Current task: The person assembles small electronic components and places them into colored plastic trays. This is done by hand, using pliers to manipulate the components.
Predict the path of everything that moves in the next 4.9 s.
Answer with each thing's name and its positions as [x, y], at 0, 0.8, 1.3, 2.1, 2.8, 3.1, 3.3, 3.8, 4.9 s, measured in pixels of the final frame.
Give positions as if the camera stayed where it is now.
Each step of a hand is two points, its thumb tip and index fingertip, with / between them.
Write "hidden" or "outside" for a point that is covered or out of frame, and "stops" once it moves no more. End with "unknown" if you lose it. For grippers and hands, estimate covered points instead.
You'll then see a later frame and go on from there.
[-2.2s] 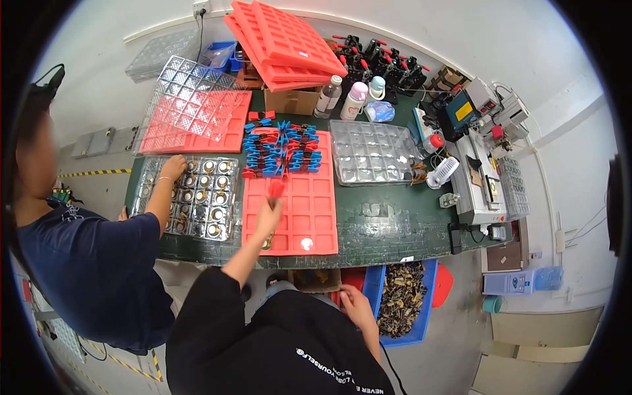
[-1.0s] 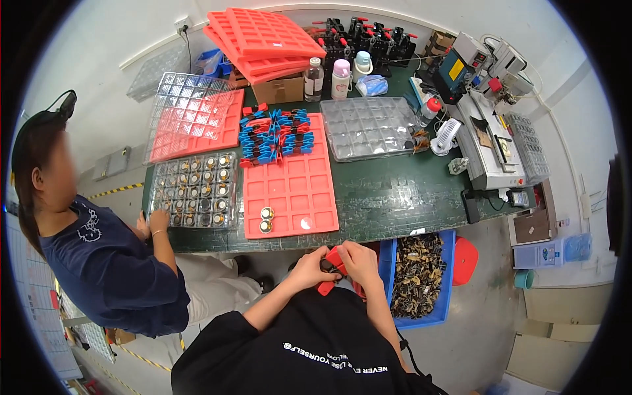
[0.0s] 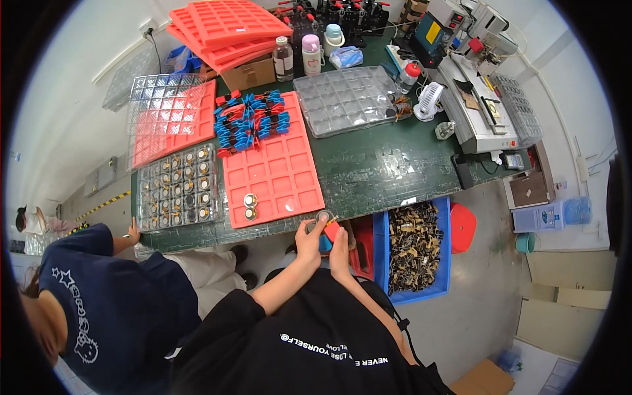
round twin electronic component: [319, 220] [289, 218] [246, 205] stops
round twin electronic component: hidden hidden hidden [227, 149] [332, 260] [335, 258] [337, 260] [329, 262] [326, 232]
blue plastic clip: [325, 243] [340, 238] hidden hidden hidden hidden hidden hidden hidden
blue plastic clip: hidden hidden hidden [231, 144] [338, 245] [338, 242] [338, 242] [342, 241] hidden
red plastic clip: hidden hidden hidden hidden [328, 281] [336, 284] [334, 280] [328, 283] [342, 238]
left hand: [323, 216]/[319, 220] [283, 212]/[282, 218] [243, 196]/[233, 195] [234, 155]/[227, 149] [342, 271]/[328, 250] [348, 268]/[333, 252] [343, 266]/[331, 252] [334, 269]/[329, 264] [329, 236]/[327, 234]
right hand: [344, 228]/[331, 226] [344, 219]/[342, 228] [355, 240]/[367, 234] [347, 276]/[352, 272] [341, 236]/[343, 232] [343, 238]/[348, 231] [351, 234]/[351, 229] [348, 224]/[354, 237] [350, 234]/[341, 232]

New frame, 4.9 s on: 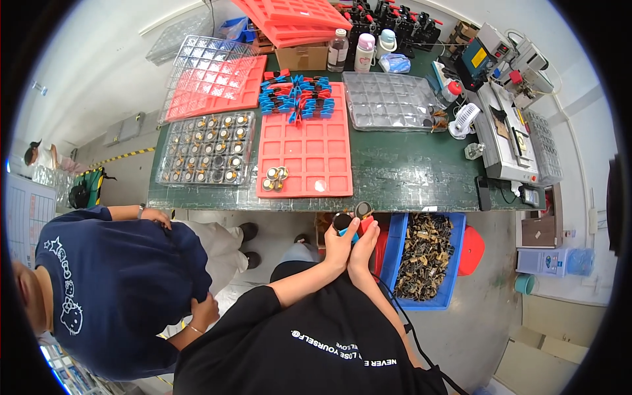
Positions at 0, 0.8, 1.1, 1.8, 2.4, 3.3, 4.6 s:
round twin electronic component: [353, 215] [344, 222] [334, 225] [298, 229] [281, 220] [281, 210] [285, 216]
blue plastic clip: [349, 234] [356, 240] [359, 242] hidden hidden hidden hidden
small white disc: [320, 185] [320, 185] [320, 185] [320, 185] [312, 195] [298, 215] hidden
left hand: [356, 219]/[354, 217] [344, 214]/[341, 221] [328, 212]/[328, 219] [294, 219]/[305, 225] [275, 214]/[287, 215] [275, 207]/[294, 195] [284, 205]/[290, 200]
right hand: [375, 222]/[366, 220] [374, 218]/[365, 223] [375, 219]/[369, 230] [341, 209]/[349, 197] [327, 191]/[330, 184] [296, 216]/[294, 209] [299, 223]/[298, 207]

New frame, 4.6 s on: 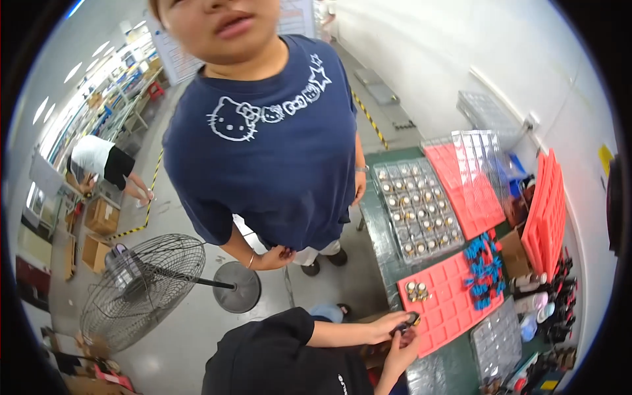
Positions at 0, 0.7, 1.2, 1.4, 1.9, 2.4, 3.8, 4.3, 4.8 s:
round twin electronic component: [407, 325] [399, 328] [412, 281] [416, 285] [416, 283] [417, 282] hidden hidden hidden
round twin electronic component: hidden hidden hidden hidden [462, 271] [447, 303] [397, 387] [390, 381] [403, 353]
red plastic clip: hidden hidden hidden hidden hidden [455, 300] [372, 380] [365, 377] [386, 359]
blue plastic clip: hidden hidden hidden hidden hidden hidden [389, 373] [370, 368] [384, 349]
left hand: [408, 315]/[413, 317] [398, 328]/[398, 325] [405, 284]/[406, 277] [410, 283]/[413, 275] [463, 282]/[462, 270] [444, 308]/[447, 305] [383, 385]/[394, 376] [376, 381]/[379, 376] [399, 355]/[399, 353]
right hand: [397, 333]/[411, 327] [394, 334]/[402, 332] [396, 352]/[400, 350] [392, 358]/[394, 355] [385, 366]/[387, 363] [388, 366]/[390, 363] [421, 381]/[411, 389] [416, 377]/[402, 385] [412, 376]/[412, 377]

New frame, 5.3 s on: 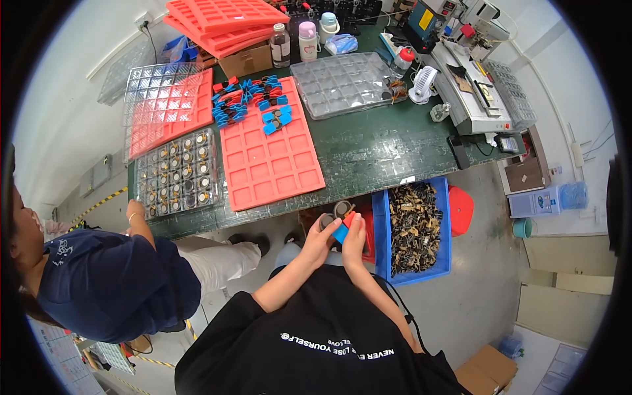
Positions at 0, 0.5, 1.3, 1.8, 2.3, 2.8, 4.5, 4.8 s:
round twin electronic component: [335, 213] [325, 219] [243, 191] [242, 191] [241, 190] [239, 189] [239, 189] hidden
round twin electronic component: [278, 120] [278, 120] [278, 120] [272, 124] [268, 128] [303, 215] [305, 223] [316, 219]
blue plastic clip: [285, 113] [285, 113] [285, 113] [285, 113] [276, 123] [300, 197] hidden hidden
pair of blue plastic clips: [269, 123] [269, 123] [269, 123] [277, 150] [289, 185] [305, 232] [318, 237] [334, 218]
left hand: [333, 219]/[337, 216] [333, 212]/[327, 219] [248, 185]/[241, 187] [279, 133]/[275, 116] [279, 141]/[273, 129] [314, 219]/[310, 200] [318, 217]/[312, 216] [324, 210]/[319, 212]
right hand: [357, 214]/[347, 221] [356, 206]/[348, 218] [346, 229]/[355, 218] [345, 253]/[351, 244] [343, 267]/[346, 261] [307, 209]/[313, 197] [344, 214]/[339, 216] [341, 211]/[325, 211]

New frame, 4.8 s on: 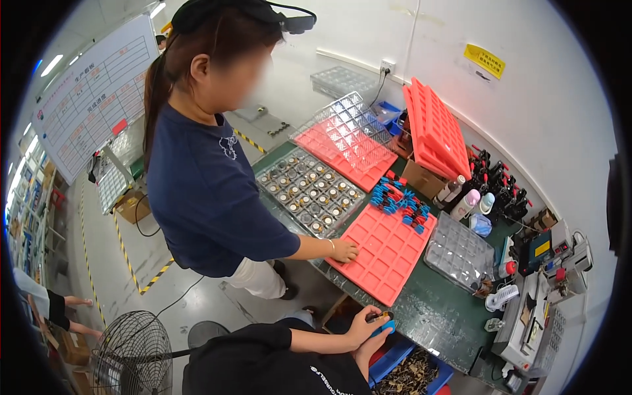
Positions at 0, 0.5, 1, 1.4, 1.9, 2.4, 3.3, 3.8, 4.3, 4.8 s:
round twin electronic component: [379, 317] [373, 315] [375, 318] [350, 270] [349, 255] stops
round twin electronic component: hidden hidden hidden hidden hidden [387, 211] [376, 318] [375, 320] [385, 315] [383, 322]
blue plastic clip: hidden hidden hidden hidden hidden [389, 212] [379, 315] [386, 332] hidden hidden
pair of blue plastic clips: hidden hidden hidden hidden hidden [375, 225] [352, 335] [353, 333] [375, 329] [379, 328]
left hand: [387, 318]/[381, 315] [382, 315]/[372, 315] [376, 313]/[368, 314] [354, 264]/[348, 264] [378, 216]/[380, 210] [382, 220]/[379, 217] [368, 333]/[376, 320] [369, 327]/[371, 322] [382, 317]/[382, 318] [384, 314]/[378, 316]
right hand: [389, 329]/[378, 319] [392, 324]/[382, 321] [396, 330]/[384, 337] [379, 343]/[381, 344] [361, 369]/[362, 367] [348, 359]/[350, 358] [379, 306]/[387, 313] [387, 324]/[389, 330] [388, 329]/[382, 328] [395, 326]/[389, 326]

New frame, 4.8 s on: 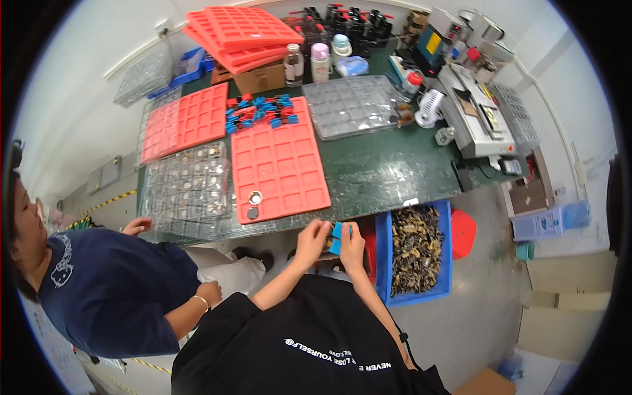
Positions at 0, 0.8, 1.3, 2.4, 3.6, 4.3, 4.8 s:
round twin electronic component: [327, 238] [272, 203] [273, 202] [273, 202] [273, 202] [273, 202] hidden
round twin electronic component: hidden hidden hidden [348, 246] [353, 266] [345, 267] [333, 230]
red plastic clip: hidden hidden hidden [350, 229] [345, 247] [343, 251] [349, 224]
blue plastic clip: hidden hidden hidden [350, 255] [348, 282] [344, 280] [342, 246]
red plastic clip: hidden hidden hidden hidden [317, 242] [316, 233] [314, 227]
red plastic clip: hidden hidden hidden hidden [328, 269] [326, 278] [324, 256]
left hand: [328, 224]/[326, 229] [278, 197]/[273, 202] [289, 148]/[286, 135] [358, 246]/[351, 233] [319, 259]/[325, 258] [342, 273]/[343, 272] [329, 237]/[335, 236]
right hand: [347, 224]/[345, 227] [345, 228]/[352, 229] [356, 270]/[361, 267] [353, 205]/[369, 193] [343, 243]/[347, 239] [343, 233]/[355, 241] [355, 228]/[359, 225]

